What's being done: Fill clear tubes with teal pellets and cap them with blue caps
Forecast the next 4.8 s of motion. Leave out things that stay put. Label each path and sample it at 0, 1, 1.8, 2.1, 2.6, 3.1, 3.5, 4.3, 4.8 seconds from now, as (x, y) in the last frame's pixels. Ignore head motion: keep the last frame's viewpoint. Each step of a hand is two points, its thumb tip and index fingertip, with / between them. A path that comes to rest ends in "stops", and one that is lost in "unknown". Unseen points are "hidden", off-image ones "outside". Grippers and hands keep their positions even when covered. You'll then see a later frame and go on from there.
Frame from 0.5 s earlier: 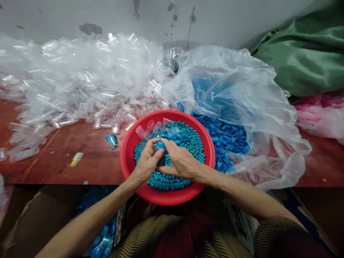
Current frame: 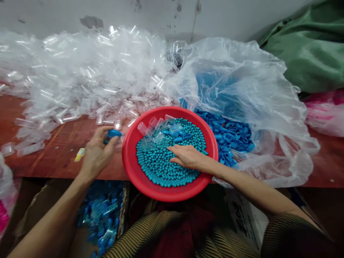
clear pellet tube with blue cap: (146, 146) (117, 147) stops
clear plastic tube: hidden (166, 136) (176, 150) (175, 149) (169, 151) (164, 152) (163, 154) (165, 151) (163, 157)
blue cap: hidden hidden hidden hidden hidden hidden (177, 137) (169, 146) (166, 152)
right hand: (169, 162)/(166, 150) (183, 151)/(179, 144) (192, 142)/(187, 137) (190, 138)/(188, 134) (184, 143)/(183, 139) (178, 145)/(180, 141) (181, 142)/(177, 140) (174, 148)/(170, 149) (172, 156)/(169, 157)

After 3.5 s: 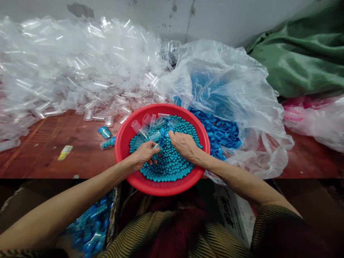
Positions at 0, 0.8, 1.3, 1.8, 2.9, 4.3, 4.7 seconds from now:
clear plastic tube: (157, 150) (159, 147) (157, 153) (160, 151) (159, 152) (148, 148) (96, 142)
blue cap: (170, 134) (163, 142) (160, 147) (162, 145) (162, 147) (150, 142) (139, 146)
left hand: (163, 149)/(159, 149) (167, 147)/(163, 143) (166, 148)/(161, 143) (167, 149)/(162, 140) (165, 151)/(163, 140) (153, 143)/(150, 138) (103, 137)/(97, 128)
right hand: (175, 139)/(170, 137) (168, 144)/(164, 145) (166, 152)/(162, 153) (165, 146)/(160, 136) (164, 145)/(160, 142) (151, 161)/(153, 132) (166, 159)/(164, 153)

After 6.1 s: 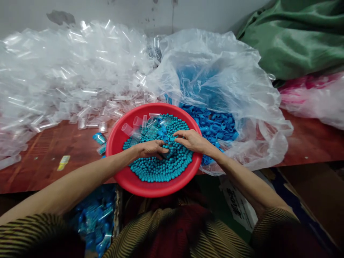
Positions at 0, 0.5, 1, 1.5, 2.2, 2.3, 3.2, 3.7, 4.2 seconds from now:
clear plastic tube: (164, 150) (154, 152) (147, 155) (147, 154) (149, 154) (149, 154) (147, 154) (144, 154) (147, 153)
blue cap: hidden hidden (163, 135) (164, 141) (152, 148) (152, 148) (150, 149) (146, 148) (151, 147)
left hand: (172, 153)/(170, 150) (159, 150)/(155, 152) (155, 152)/(153, 151) (156, 153)/(155, 148) (156, 154)/(156, 144) (156, 153)/(156, 143) (154, 154)/(155, 140) (152, 149)/(151, 142) (154, 151)/(153, 142)
right hand: (175, 140)/(171, 137) (172, 141)/(174, 143) (165, 144)/(168, 147) (163, 148)/(165, 142) (158, 150)/(153, 146) (159, 150)/(153, 146) (157, 151)/(154, 151) (157, 154)/(150, 148) (154, 151)/(151, 144)

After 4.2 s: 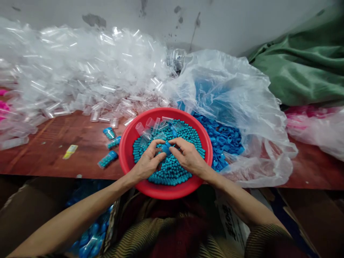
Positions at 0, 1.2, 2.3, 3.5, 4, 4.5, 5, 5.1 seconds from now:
clear plastic tube: (162, 153) hidden (92, 140) stops
blue cap: (166, 148) hidden (94, 134) stops
clear plastic tube: hidden hidden (156, 138) (175, 153) (171, 156) (162, 160) stops
blue cap: hidden hidden hidden hidden hidden (176, 134) (171, 138) (170, 138)
left hand: (168, 152)/(166, 143) (113, 139)/(112, 132) (147, 144)/(150, 145) (181, 151)/(178, 148) (179, 152)/(174, 155) (172, 155)/(165, 158) (170, 152)/(164, 155) (170, 152)/(164, 155)
right hand: (167, 152)/(164, 145) (165, 167)/(163, 158) (176, 157)/(172, 151) (182, 154)/(173, 144) (176, 159)/(172, 150) (172, 147)/(178, 143) (179, 141)/(181, 136) (175, 142)/(178, 136)

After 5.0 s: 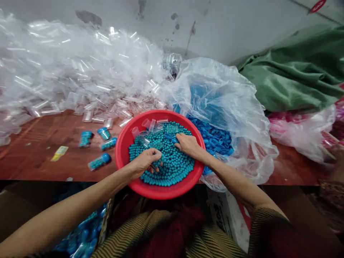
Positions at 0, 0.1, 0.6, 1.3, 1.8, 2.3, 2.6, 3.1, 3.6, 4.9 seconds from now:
clear plastic tube: (157, 160) (157, 159) (156, 154) (158, 152) (158, 154) (160, 154) (160, 155) (155, 157) (156, 158) (128, 155)
blue cap: (167, 140) (166, 140) (161, 144) (162, 146) (162, 147) (164, 148) (163, 150) (159, 150) (160, 149) (132, 146)
left hand: (167, 154)/(160, 157) (167, 154)/(161, 156) (163, 148)/(159, 150) (165, 149)/(161, 143) (165, 149)/(162, 148) (167, 152)/(165, 147) (166, 152)/(163, 146) (164, 151)/(161, 146) (165, 151)/(161, 143) (139, 146)/(135, 141)
right hand: (174, 143)/(176, 138) (171, 143)/(174, 138) (170, 146)/(164, 142) (167, 147)/(167, 148) (169, 152)/(164, 150) (167, 151)/(164, 147) (168, 152)/(163, 149) (167, 158)/(159, 150) (160, 160)/(160, 148) (151, 171)/(155, 138)

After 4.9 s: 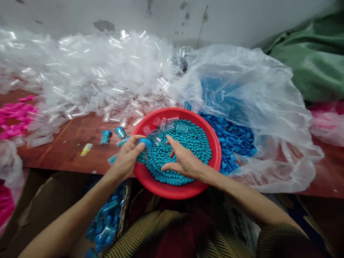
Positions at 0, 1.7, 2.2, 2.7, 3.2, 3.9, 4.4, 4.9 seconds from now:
clear plastic tube: (142, 152) (99, 146) stops
blue cap: (145, 143) (105, 141) stops
handful of blue caps: hidden (232, 123) (241, 111) (256, 104) (209, 124) (200, 130) stops
clear plastic tube: hidden hidden hidden hidden hidden (161, 138) (167, 146) (180, 156)
right hand: (162, 169)/(165, 137) (219, 123)/(228, 114) (221, 112)/(220, 112) (224, 113)/(224, 108) (191, 127)/(188, 125) (167, 144)/(167, 145) (169, 151)/(173, 155) (185, 144)/(183, 144)

